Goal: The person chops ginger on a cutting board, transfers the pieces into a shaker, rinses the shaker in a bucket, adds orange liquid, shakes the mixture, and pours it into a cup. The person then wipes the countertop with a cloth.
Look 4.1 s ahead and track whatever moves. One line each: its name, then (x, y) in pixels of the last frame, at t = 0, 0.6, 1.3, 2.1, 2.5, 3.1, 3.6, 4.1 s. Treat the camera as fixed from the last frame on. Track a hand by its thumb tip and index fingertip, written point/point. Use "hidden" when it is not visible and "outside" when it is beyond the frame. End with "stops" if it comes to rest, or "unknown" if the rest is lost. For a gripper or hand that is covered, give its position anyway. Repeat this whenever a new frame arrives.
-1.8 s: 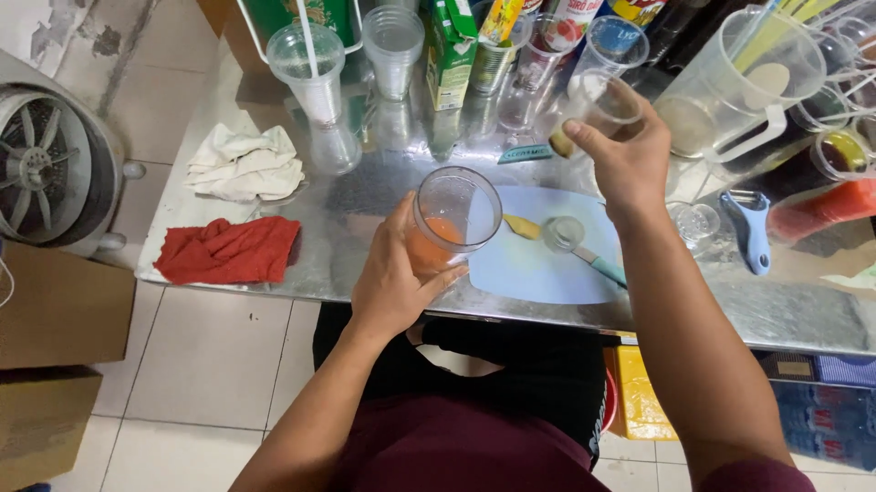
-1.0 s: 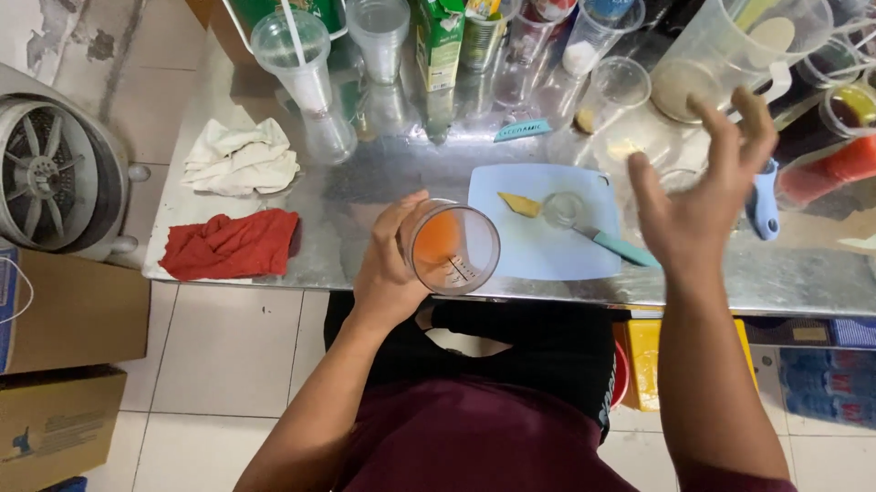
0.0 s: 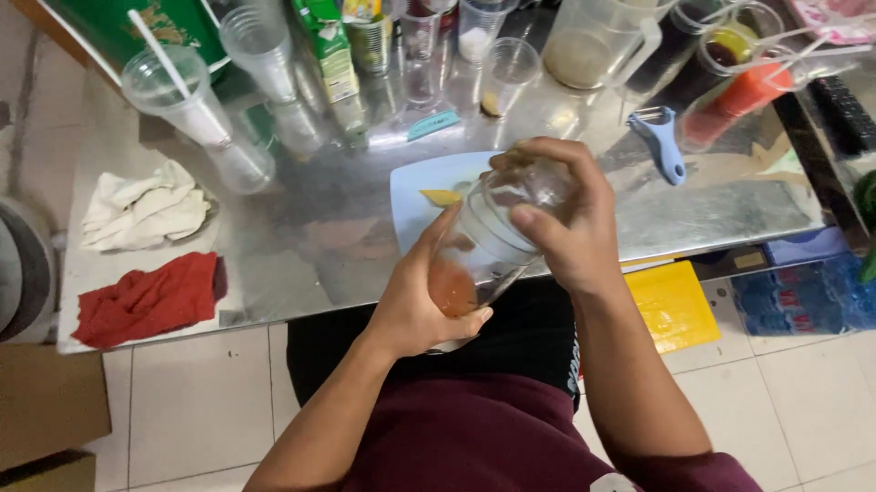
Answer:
clear shaker body: (472, 262) (402, 240) (416, 229) (523, 134) (514, 111) (552, 116) (521, 189) (530, 154)
clear domed shaker strainer lid: (523, 195) (413, 183) (441, 179) (627, 116) (617, 114) (631, 128) (609, 155) (617, 146)
small clear shaker cap: (482, 193) (482, 193) (469, 134) (683, 111) (659, 113) hidden hidden hidden
left hand: (496, 320)/(457, 201) (437, 285)/(363, 198) (439, 272)/(382, 180) (400, 280)/(298, 176) (366, 249)/(291, 169) (366, 250)/(307, 181) (390, 242)/(345, 179) (405, 236)/(368, 183)
right hand: (505, 212)/(520, 144) (509, 199)/(504, 138) (473, 140)/(477, 107) (518, 100)/(607, 68) (585, 91)/(644, 100) (651, 122)/(667, 140) (579, 140)/(637, 138) (610, 142)/(648, 151)

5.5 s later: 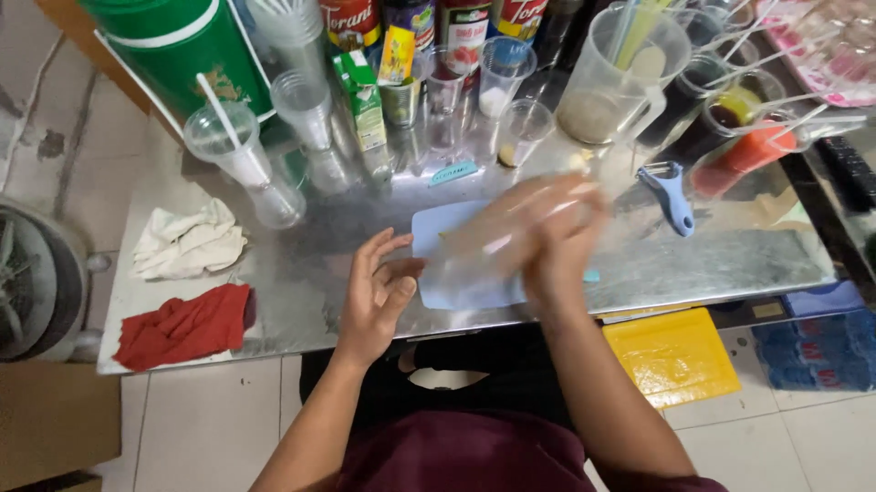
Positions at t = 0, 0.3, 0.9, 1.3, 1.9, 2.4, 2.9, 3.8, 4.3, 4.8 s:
clear shaker body: (486, 249) (557, 195) (522, 227) (507, 228) (508, 222) (500, 223) (505, 218) (447, 237) (377, 272) (322, 290)
clear domed shaker strainer lid: (558, 209) (590, 185) (597, 194) (583, 191) (582, 195) (584, 197) (586, 196) (487, 191) (380, 247) (308, 255)
small clear shaker cap: hidden hidden (636, 183) (618, 179) (616, 188) (626, 183) (624, 188) (479, 206) (383, 219) (381, 179)
left hand: (414, 278)/(390, 231) (407, 278)/(384, 232) (409, 274)/(385, 230) (409, 275)/(383, 230) (407, 274)/(384, 231) (403, 275)/(380, 231) (409, 274)/(387, 231) (439, 296)/(382, 227) (430, 302)/(370, 245) (381, 334)/(346, 290)
right hand: (551, 204)/(582, 200) (617, 172)/(582, 162) (577, 190)/(610, 177) (590, 182)/(619, 177) (570, 185)/(625, 185) (556, 187)/(653, 176) (551, 196)/(626, 183) (439, 254)/(531, 149) (340, 251)/(372, 218) (357, 203)/(379, 159)

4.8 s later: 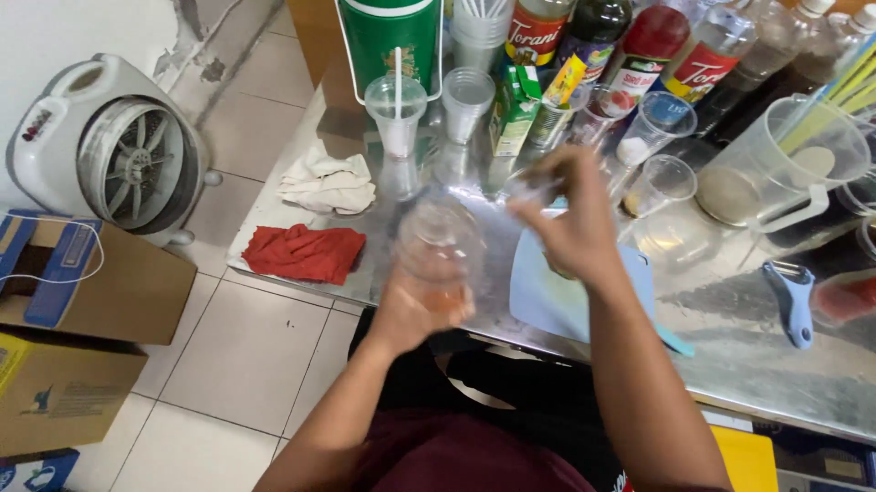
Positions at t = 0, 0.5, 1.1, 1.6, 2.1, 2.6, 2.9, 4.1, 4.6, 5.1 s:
clear shaker body: (439, 267) (414, 247) (414, 249) (465, 177) (481, 173) (519, 152) (536, 140) hidden hidden (581, 145)
clear domed shaker strainer lid: (439, 232) (419, 217) (410, 184) (520, 156) (542, 193) (541, 192) (555, 182) hidden hidden (601, 182)
small clear shaker cap: (531, 189) (477, 260) stops
clear plastic cup with ginger: (657, 186) (657, 186) (648, 182) (578, 221) (559, 228) (565, 232) (561, 233) (574, 237) (574, 235) (585, 237)
left hand: (478, 326)/(458, 275) (455, 281)/(407, 225) (436, 263)/(395, 200) (448, 225)/(460, 124) (424, 186)/(503, 121) (464, 115)/(541, 118) (478, 85)/(564, 97) unknown
right hand: (506, 202)/(545, 170) (568, 204)/(598, 168) (641, 178)/(679, 137) (549, 248)/(590, 158) (528, 258)/(565, 173) (533, 256)/(575, 176) (535, 255)/(587, 172) (549, 259)/(609, 180) (549, 259)/(610, 182) (562, 251)/(622, 182)

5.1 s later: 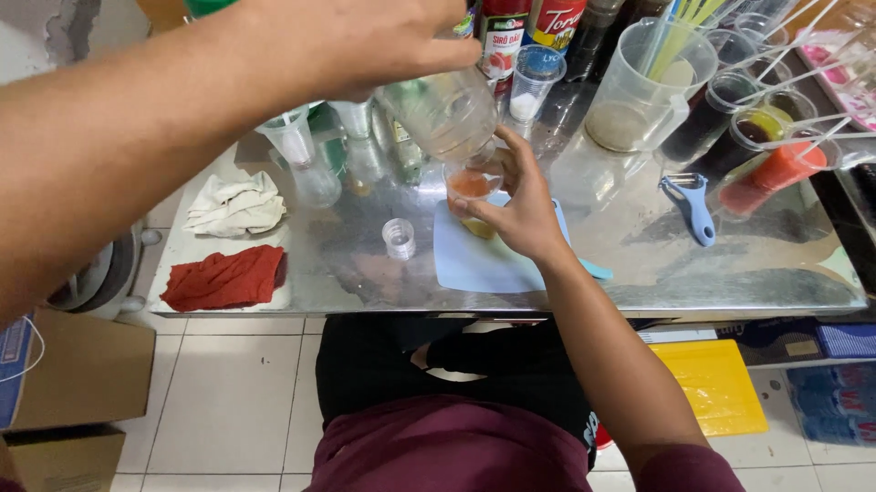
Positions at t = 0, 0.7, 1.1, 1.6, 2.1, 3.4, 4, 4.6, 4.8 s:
clear shaker body: (427, 93) (404, 153) (359, 154) (355, 148) (355, 148) (355, 148) (351, 134) (663, 209) (720, 223)
clear domed shaker strainer lid: (456, 123) (441, 138) (350, 115) (347, 101) (347, 101) (347, 101) (342, 86) (746, 166) (777, 194)
small clear shaker cap: (398, 238) (398, 238) (398, 238) (398, 238) (398, 238) (429, 85) (613, 129) (772, 167) (821, 178)
clear plastic cup with ginger: (474, 182) (507, 179) (597, 165) (623, 175) stops
red cloth: (223, 279) (223, 279) (223, 279) (223, 279) (223, 279) (328, 243) (319, 241) (357, 223) (392, 196)
left hand: (373, 36)/(440, 41) (405, 208)/(400, 117) (388, 183)/(324, 125) (356, 191)/(319, 150) (261, 217)/(244, 198) (395, 262)/(365, 219) (374, 249)/(336, 220) (398, 246)/(358, 194) (428, 222)/(401, 171)
right hand: (457, 201)/(492, 122) (497, 189)/(542, 123) (581, 161)/(635, 123) (588, 178)/(638, 148) (427, 238)/(427, 215) (410, 95)/(442, 75) (327, 147)/(345, 62) (680, 183)/(729, 156) (698, 208)/(820, 187)

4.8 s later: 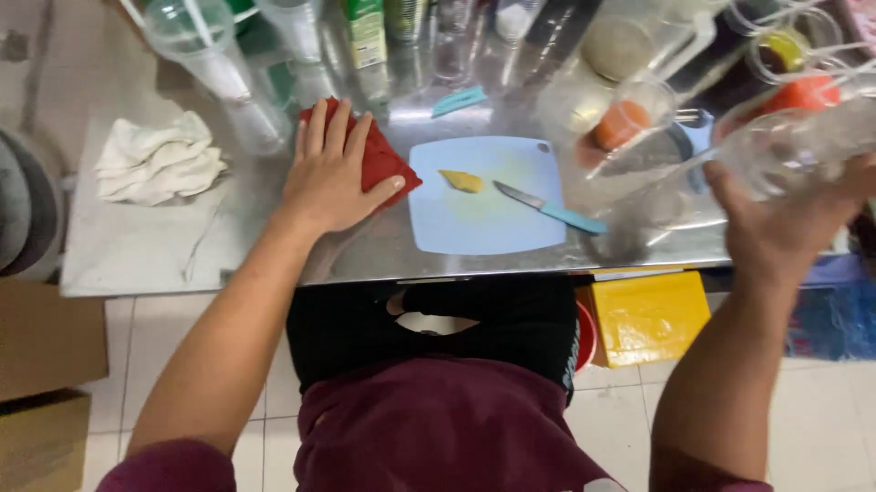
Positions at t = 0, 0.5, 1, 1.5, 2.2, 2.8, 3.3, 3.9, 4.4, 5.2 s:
clear shaker body: (732, 178) (702, 193) (702, 193) (702, 193) (702, 193) (702, 193) (702, 193) (702, 193) (702, 193) (860, 259)
clear domed shaker strainer lid: (808, 148) (779, 158) (779, 158) (779, 158) (779, 158) (779, 158) (779, 158) (779, 158) (779, 158) outside
small clear shaker cap: (862, 130) (833, 137) (833, 137) (833, 137) (833, 137) (833, 137) (833, 137) (833, 137) outside outside
red cloth: (360, 154) (362, 141) (377, 119) (420, 97) (521, 85) (562, 64) (572, 89) (569, 149) (571, 186) (687, 216)
light blue cutting board: (487, 195) (487, 195) (487, 195) (482, 196) (451, 218) (455, 218) (445, 223) (348, 178) (351, 186) (351, 186)
knife with teal handle: (547, 208) (547, 208) (547, 208) (530, 201) (505, 221) (513, 219) (505, 225) (389, 177) (417, 193) (417, 193)
teal knife sheath: (458, 101) (458, 101) (450, 101) (525, 217) (492, 237) (495, 235) (484, 240) hidden hidden (394, 210)
yellow ginger piece: (461, 180) (461, 180) (461, 180) (459, 183) (425, 202) (432, 204) (420, 207) (325, 174) stops
left hand: (404, 179)/(367, 113) (389, 176)/(355, 120) (406, 143)/(391, 104) (432, 122)/(434, 76) (538, 118)/(532, 69) (575, 97)/(570, 40) (573, 119)/(578, 74) (579, 180)/(575, 124) (562, 220)/(576, 166) (690, 276)/(694, 208)
right hand: (712, 160)/(863, 141) (734, 202)/(792, 223) (468, 116)/(463, 94) (527, 226)/(543, 220) (492, 246)/(507, 235) (492, 244)/(511, 235) (481, 250)/(500, 241) (402, 241)/(398, 215) (462, 304)/(478, 274) (866, 238)/outside

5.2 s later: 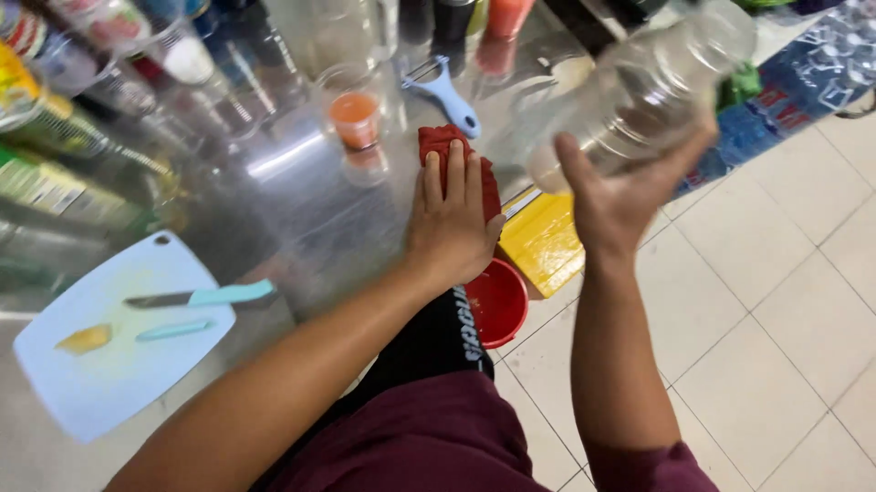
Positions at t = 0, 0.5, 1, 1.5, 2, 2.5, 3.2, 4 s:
clear shaker body: (595, 139) (680, 209) (722, 222) (605, 157) (437, 149) (427, 175) stops
clear domed shaker strainer lid: (671, 75) (778, 170) (842, 185) (668, 92) (436, 109) hidden hidden hidden
small clear shaker cap: (716, 33) (845, 147) outside (659, 118) (439, 82) hidden hidden hidden
red cloth: (457, 171) (539, 113) (626, 120) (541, 271) (475, 295) (535, 283) (559, 380) (531, 347)
blue vegetable peeler: (442, 93) (472, 71) (474, 66) (474, 66) hidden hidden hidden hidden
left hand: (503, 216)/(471, 153) (586, 158)/(556, 95) (629, 144)/(640, 116) (515, 249)/(527, 243) (454, 261)/(469, 266) (516, 248)/(549, 252) (564, 360)/(595, 311) (569, 369)/(551, 361)
right hand: (564, 133)/(693, 79) (671, 200)/(795, 182) (723, 215)/(869, 202) (581, 159)/(711, 88) (386, 178)/(465, 94) (556, 282)/(541, 251) (606, 360)/(547, 347) (499, 372)/(502, 349)

